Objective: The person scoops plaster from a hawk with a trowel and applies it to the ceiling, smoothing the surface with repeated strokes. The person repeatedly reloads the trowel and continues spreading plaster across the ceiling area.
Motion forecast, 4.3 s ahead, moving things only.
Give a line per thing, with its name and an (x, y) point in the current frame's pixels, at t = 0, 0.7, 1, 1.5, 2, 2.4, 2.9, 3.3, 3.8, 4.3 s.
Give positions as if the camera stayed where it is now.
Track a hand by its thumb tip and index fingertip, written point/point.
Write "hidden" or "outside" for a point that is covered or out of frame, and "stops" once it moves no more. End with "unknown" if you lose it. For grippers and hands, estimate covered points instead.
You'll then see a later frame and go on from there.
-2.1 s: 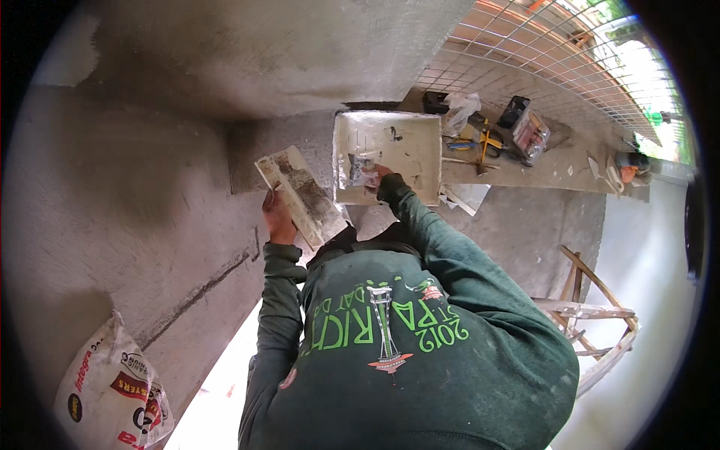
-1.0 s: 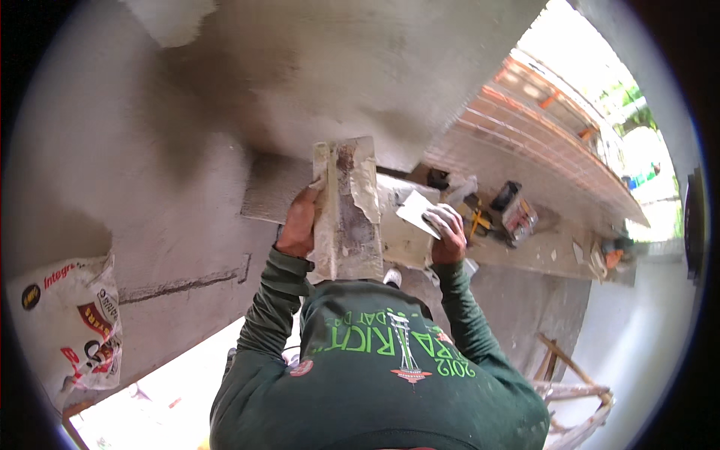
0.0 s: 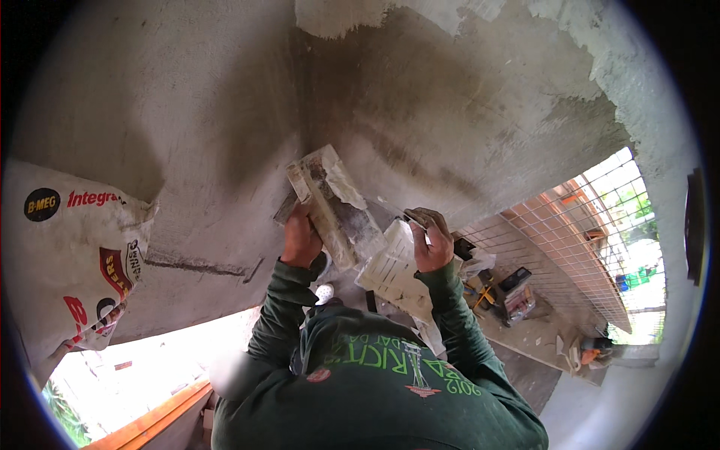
large rectangular plastering trowel: (334, 207) (334, 181) (335, 165) (342, 96) (348, 106) (367, 189) (356, 201) (319, 147) (307, 61) (371, 104)
small putty knife: (414, 222) (430, 213) (442, 250) (435, 263) (470, 223) (404, 176) (399, 142) (429, 199) (445, 250) (453, 238)
left hand: (308, 203)/(322, 192) (318, 178)/(325, 167) (329, 177)/(322, 164) (336, 98)/(330, 85) (306, 85)/(323, 75) (339, 187)/(340, 155) (329, 196)/(335, 169) (310, 145)/(305, 127) (314, 78)/(297, 58) (376, 128)/(362, 101)
right hand: (416, 226)/(414, 215) (433, 220)/(435, 212) (445, 259)/(451, 255) (439, 271)/(442, 268) (468, 238)/(470, 228) (426, 200)/(413, 173) (435, 139)/(416, 139) (448, 201)/(436, 191) (456, 254)/(453, 247) (464, 244)/(462, 239)

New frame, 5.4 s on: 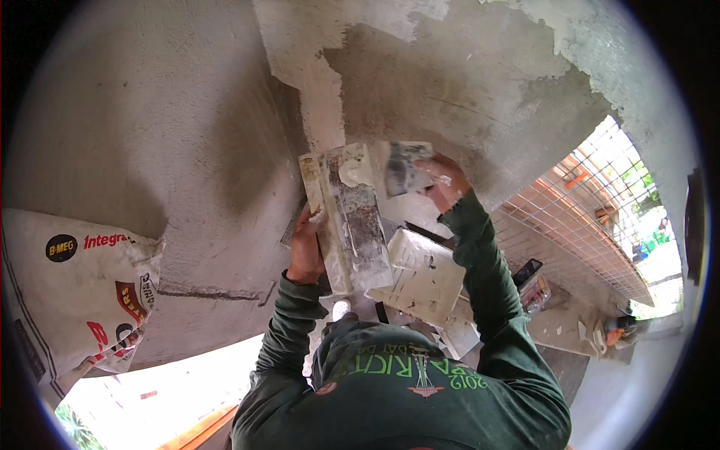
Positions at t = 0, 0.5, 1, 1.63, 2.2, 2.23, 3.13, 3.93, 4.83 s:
large rectangular plastering trowel: (347, 218) (286, 111) (300, 105) (349, 173) (353, 218) (350, 216) (296, 123) (345, 131) (357, 222)
small putty knife: (406, 166) (436, 250) (444, 256) (444, 211) (414, 150) (415, 150) (442, 248) (453, 238) (394, 165)
left hand: (320, 213)/(327, 193) (297, 131)/(283, 118) (314, 124)/(293, 105) (341, 181)/(334, 161) (335, 221)/(338, 197) (333, 219)/(337, 196) (302, 144)/(289, 130) (357, 165)/(340, 145) (334, 212)/(339, 188)
right hand: (432, 168)/(423, 163) (447, 255)/(444, 243) (454, 258)/(452, 251) (447, 228)/(448, 217) (424, 182)/(419, 152) (424, 181)/(418, 154) (456, 247)/(450, 241) (462, 241)/(460, 235) (425, 170)/(414, 161)

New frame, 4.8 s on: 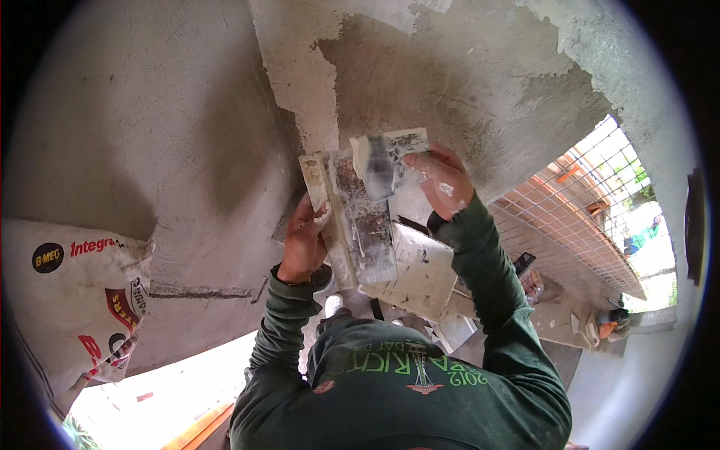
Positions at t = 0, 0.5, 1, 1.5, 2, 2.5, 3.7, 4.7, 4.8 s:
large rectangular plastering trowel: (350, 219) (290, 162) (288, 129) (334, 141) (358, 227) (350, 237) (296, 137) (355, 228) (357, 229)
small putty knife: (388, 160) (427, 228) (439, 247) (435, 239) (384, 191) (391, 178) (438, 261) (383, 228) (384, 220)
left hand: (326, 209)/(331, 184) (289, 169)/(280, 156) (299, 145)/(284, 133) (340, 167)/(325, 151) (338, 215)/(334, 193) (325, 220)/(328, 193) (309, 150)/(292, 138) (340, 215)/(340, 189) (341, 214)/(342, 187)
right hand: (421, 165)/(408, 156) (443, 228)/(437, 219) (450, 248)/(447, 241) (445, 240)/(442, 234) (407, 215)/(389, 198) (426, 170)/(409, 163) (446, 266)/(443, 257) (398, 256)/(382, 237) (398, 244)/(382, 224)

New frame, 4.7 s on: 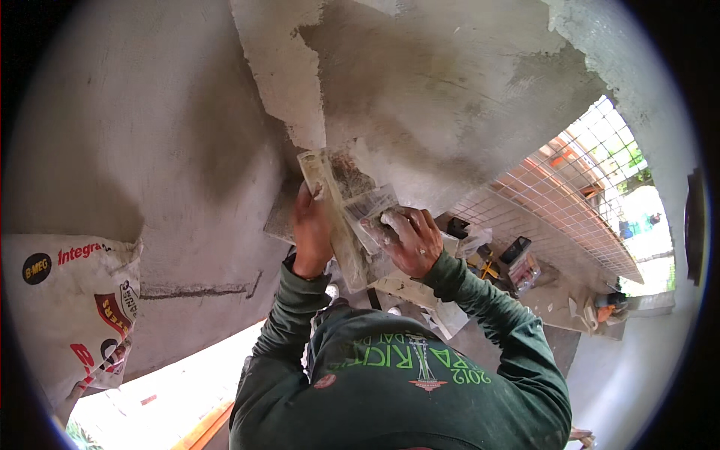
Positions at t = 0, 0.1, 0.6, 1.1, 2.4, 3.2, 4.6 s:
large rectangular plastering trowel: (344, 216) (346, 217) (350, 220) (316, 201) (322, 139) (290, 99) (282, 271)
small putty knife: (374, 215) (374, 207) (407, 141) (426, 202) (432, 245) (429, 263) (418, 248)
left hand: (329, 203)/(327, 176) (329, 202)/(329, 174) (321, 203)/(325, 177) (287, 187)/(290, 167) (324, 158)/(306, 144) (280, 101)/(267, 93) (258, 258)/(264, 253)
right hand: (390, 243)/(373, 225) (390, 231)/(372, 211) (428, 158)/(418, 144) (439, 202)/(435, 198) (438, 244)/(435, 238) (437, 265)/(436, 259) (423, 245)/(427, 244)

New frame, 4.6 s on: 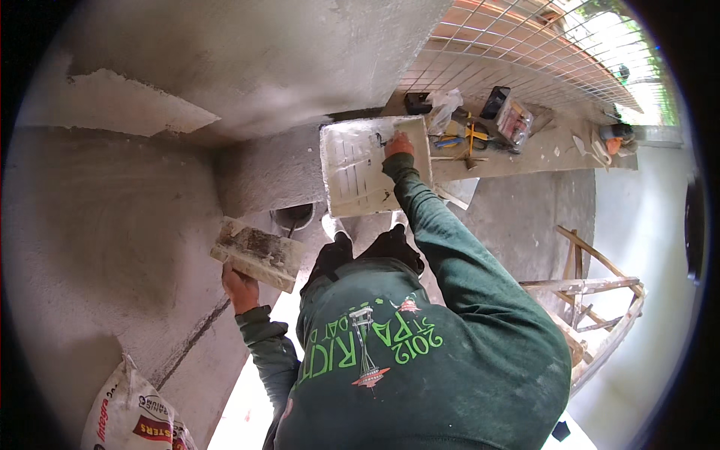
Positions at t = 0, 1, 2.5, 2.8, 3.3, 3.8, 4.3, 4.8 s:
large rectangular plastering trowel: (259, 253) (320, 194) (324, 184) (324, 184) (295, 185) (307, 193) (294, 201) (273, 227)
small putty knife: (385, 142) (392, 132) (346, 137) (339, 151) (363, 174) (379, 153) (377, 154) (357, 162)
left hand: (229, 259)/(233, 248) (297, 192)/(303, 183) (299, 177)/(306, 168) (298, 176)/(305, 167) (282, 186)/(285, 175) (277, 187)/(285, 175) (261, 183)/(275, 165) (250, 216)/(264, 200)
right hand: (388, 137)/(393, 133) (393, 136)/(394, 125) (359, 144)/(350, 133) (357, 153)/(346, 144) (373, 176)/(369, 165) (388, 154)/(384, 144) (386, 150)/(384, 141) (360, 163)/(363, 155)

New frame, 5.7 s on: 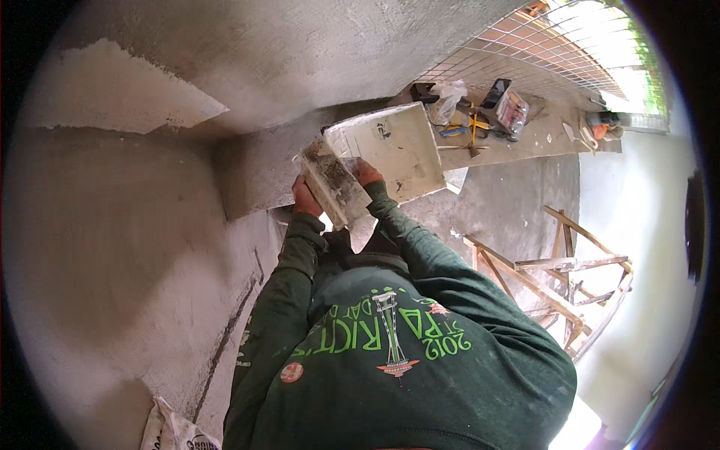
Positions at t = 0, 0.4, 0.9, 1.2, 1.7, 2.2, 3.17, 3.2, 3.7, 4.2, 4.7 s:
large rectangular plastering trowel: (333, 181) (332, 158) (317, 187) (364, 176) (410, 192) (316, 171) (243, 109) (241, 109) (199, 43) hidden (228, 159)
small putty knife: (352, 166) (361, 152) (366, 144) (426, 117) (450, 151) (461, 150) (438, 144) (438, 143) (432, 132) (419, 131) (424, 155)
left hand: (303, 170)/(319, 160) (303, 147)/(317, 139) (287, 173)/(302, 163) (331, 154)/(352, 143) (381, 163)/(400, 150) (303, 184)/(300, 169) (253, 123)/(236, 118) (252, 121)/(233, 116) (174, 68)/(158, 59) unknown
right hand: (350, 170)/(354, 160) (352, 162)/(352, 152) (375, 147)/(369, 140) (433, 131)/(438, 117) (468, 166)/(471, 165) (462, 155)/(460, 150) (448, 152)/(444, 139) (449, 152)/(445, 139) (444, 141)/(439, 128) (434, 138)/(431, 128) (457, 167)/(458, 171)

